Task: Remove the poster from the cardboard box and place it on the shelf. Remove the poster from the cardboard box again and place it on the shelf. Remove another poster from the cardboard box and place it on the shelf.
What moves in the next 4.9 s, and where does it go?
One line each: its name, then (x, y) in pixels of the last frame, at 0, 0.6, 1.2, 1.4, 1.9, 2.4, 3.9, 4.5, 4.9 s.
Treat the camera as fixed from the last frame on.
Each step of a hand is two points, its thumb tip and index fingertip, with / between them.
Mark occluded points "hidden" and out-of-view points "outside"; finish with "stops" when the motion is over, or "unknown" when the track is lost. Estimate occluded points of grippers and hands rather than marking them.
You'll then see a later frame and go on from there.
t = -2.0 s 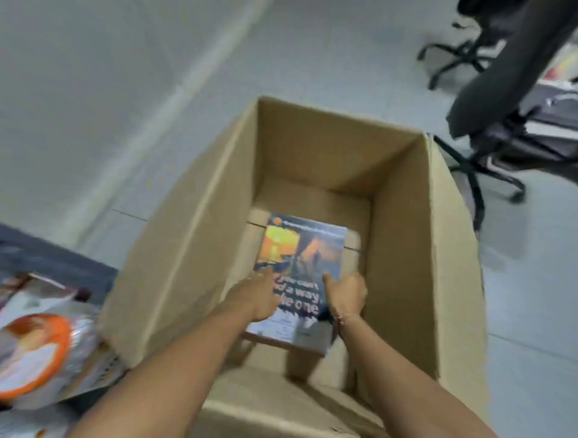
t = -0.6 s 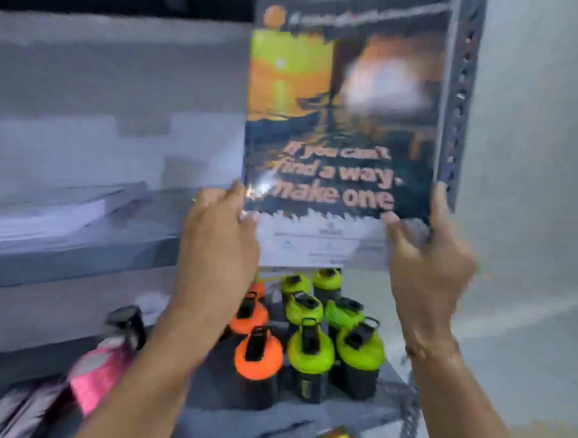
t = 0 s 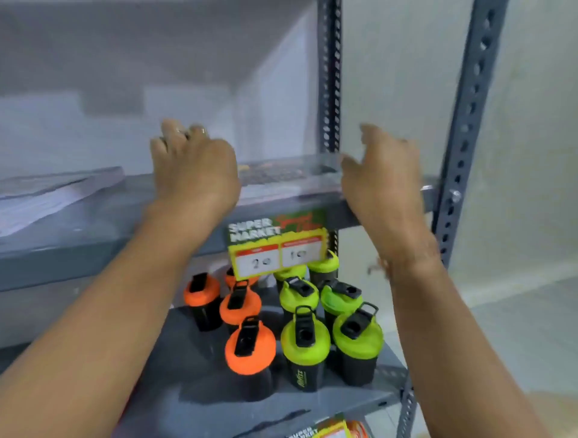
dark sunset 'make one' poster booklet: (289, 176) hidden hidden hidden (200, 181) (200, 181) hidden hidden hidden
dark sunset 'make one' poster booklet: hidden outside outside outside (358, 101) (265, 172) hidden hidden hidden
colorful 'Present is a gift' poster booklet: hidden hidden hidden outside hidden hidden outside (273, 77) (256, 167)
left hand: (218, 160)/(211, 152) outside outside outside (234, 215)/(222, 164) (189, 176)/(197, 175) outside (183, 156)/(185, 144) (191, 174)/(199, 173)
right hand: (358, 151)/(361, 138) outside outside outside (397, 198)/(445, 158) (315, 151)/(321, 150) outside (358, 141)/(374, 118) (338, 153)/(338, 156)

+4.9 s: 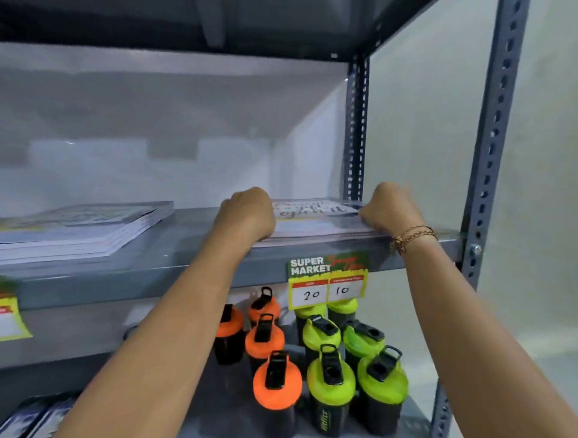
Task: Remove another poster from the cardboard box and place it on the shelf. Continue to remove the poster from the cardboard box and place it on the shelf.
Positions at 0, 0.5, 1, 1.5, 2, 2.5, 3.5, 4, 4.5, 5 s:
colorful 'Present is a gift' poster booklet: (312, 215) hidden hidden hidden (316, 230) (316, 230) hidden hidden hidden hidden
colorful 'Present is a gift' poster booklet: outside outside outside outside outside (311, 174) (325, 205) (324, 207) stops
left hand: (256, 216)/(258, 215) outside outside outside (436, 325)/(439, 289) (253, 192)/(253, 197) (294, 232)/(280, 215) (283, 224)/(273, 211) (276, 228)/(265, 208) (268, 229)/(256, 208)
right hand: (375, 207)/(374, 209) outside outside outside outside (376, 179)/(372, 182) (377, 232)/(372, 215) (378, 220)/(369, 211) (372, 227)/(370, 209) (371, 227)/(368, 210)

